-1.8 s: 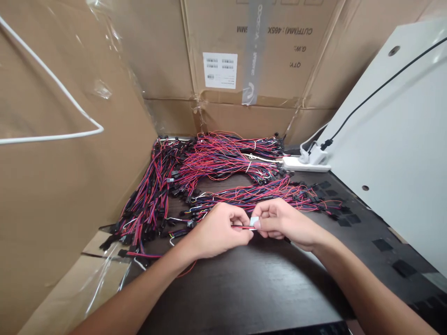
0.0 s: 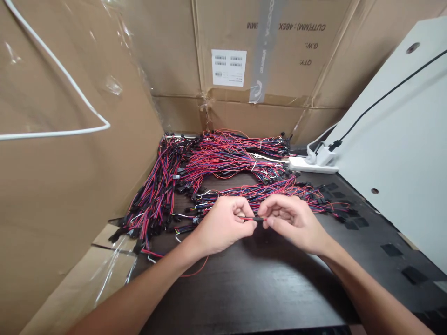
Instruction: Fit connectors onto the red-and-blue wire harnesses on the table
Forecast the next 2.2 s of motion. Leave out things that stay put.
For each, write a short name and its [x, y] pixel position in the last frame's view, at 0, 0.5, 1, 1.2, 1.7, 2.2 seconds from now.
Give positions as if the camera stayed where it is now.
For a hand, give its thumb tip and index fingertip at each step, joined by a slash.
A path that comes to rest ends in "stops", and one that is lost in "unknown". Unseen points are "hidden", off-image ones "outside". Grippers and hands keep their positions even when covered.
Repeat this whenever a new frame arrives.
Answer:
left hand: [254, 225]/[251, 225] [249, 216]/[251, 222] [258, 219]/[254, 226] [258, 222]/[257, 227] [256, 219]/[252, 224] [252, 222]/[254, 225]
right hand: [265, 220]/[262, 221] [254, 212]/[254, 201] [259, 214]/[262, 207] [261, 218]/[266, 210] [264, 226]/[262, 222] [261, 218]/[256, 220]

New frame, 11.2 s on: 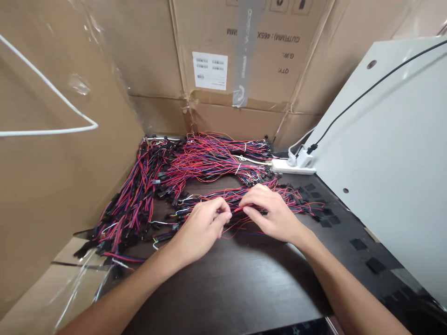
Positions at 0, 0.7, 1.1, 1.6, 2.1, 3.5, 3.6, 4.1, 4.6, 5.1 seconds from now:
red, blue and black wire harness: [234, 212] [234, 220] [228, 224] [234, 235] [237, 236] [240, 243] [241, 245] [241, 235] [241, 234] [239, 229]
left hand: [231, 213]/[229, 222] [230, 218]/[231, 230] [232, 231]/[227, 238] [240, 246]/[236, 250] [230, 244]/[231, 250] [242, 254]/[235, 264] [242, 254]/[234, 264] [243, 244]/[235, 250] [243, 248]/[234, 250] [240, 240]/[233, 244]
right hand: [246, 207]/[241, 211] [273, 191]/[271, 194] [279, 197]/[272, 196] [241, 232]/[235, 241] [240, 234]/[237, 244] [252, 235]/[257, 242] [252, 235]/[258, 242] [253, 227]/[258, 232] [251, 226]/[255, 230] [253, 221]/[257, 226]

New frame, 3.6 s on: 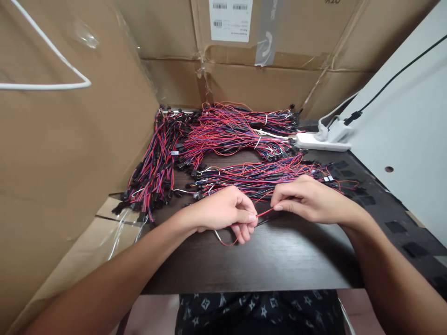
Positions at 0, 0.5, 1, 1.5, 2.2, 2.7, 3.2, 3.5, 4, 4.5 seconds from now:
red, blue and black wire harness: [258, 216] [259, 208] [259, 208] [258, 203] [257, 205] [267, 220] [265, 231] [258, 238] [247, 208] [243, 196]
black tape piece with gray underside: hidden hidden hidden hidden hidden [417, 245] [414, 245] [406, 226] [238, 173] [232, 170]
left hand: [263, 222]/[254, 231] [264, 214]/[255, 218] [266, 216]/[255, 218] [261, 209]/[253, 213] [257, 214]/[256, 215] [272, 227]/[267, 228] [262, 238]/[265, 239] [254, 241]/[260, 247] [241, 215]/[250, 215] [244, 201]/[244, 197]
right hand: [274, 205]/[280, 212] [275, 198]/[280, 203] [273, 197]/[277, 201] [275, 193]/[279, 198] [283, 194]/[279, 199] [430, 247]/[418, 239] [436, 251]/[430, 254] [420, 236]/[412, 232] [248, 184]/[245, 173] [244, 189]/[236, 169]

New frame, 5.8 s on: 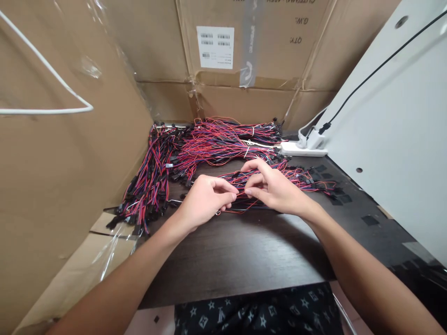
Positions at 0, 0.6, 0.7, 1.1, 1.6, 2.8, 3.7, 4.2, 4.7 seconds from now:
black tape piece with gray underside: [239, 177] [239, 180] [241, 186] [240, 195] [241, 194] [241, 192] [238, 193] stops
left hand: [237, 197]/[239, 197] [234, 197]/[237, 197] [234, 198]/[237, 198] [235, 200]/[236, 196] [238, 200]/[236, 193] [232, 199]/[231, 192] [238, 202]/[233, 196] [238, 201]/[233, 191] [237, 200]/[233, 190]
right hand: [247, 191]/[241, 176] [251, 189]/[247, 184] [250, 189]/[248, 188] [243, 194]/[243, 193] [243, 195]/[240, 192] [241, 195]/[242, 187] [239, 198]/[233, 188] [242, 198]/[244, 200] [237, 195]/[236, 190]

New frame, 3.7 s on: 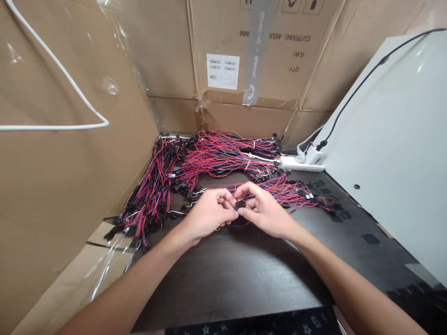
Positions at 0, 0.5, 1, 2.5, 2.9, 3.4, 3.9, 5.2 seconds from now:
black tape piece with gray underside: [240, 206] [238, 204] [240, 203] [243, 204] [244, 204] [243, 200] [239, 204] [241, 215]
left hand: [240, 216]/[235, 209] [241, 214]/[236, 204] [240, 214]/[236, 203] [236, 212]/[239, 216] [238, 213]/[239, 216] [234, 206]/[240, 213] [234, 204]/[240, 210] [238, 212]/[231, 218]
right hand: [241, 212]/[236, 201] [245, 211]/[247, 213] [239, 208]/[239, 203] [242, 209]/[244, 205] [242, 210]/[243, 204] [242, 207]/[244, 193] [242, 203]/[241, 206] [252, 212]/[239, 210]

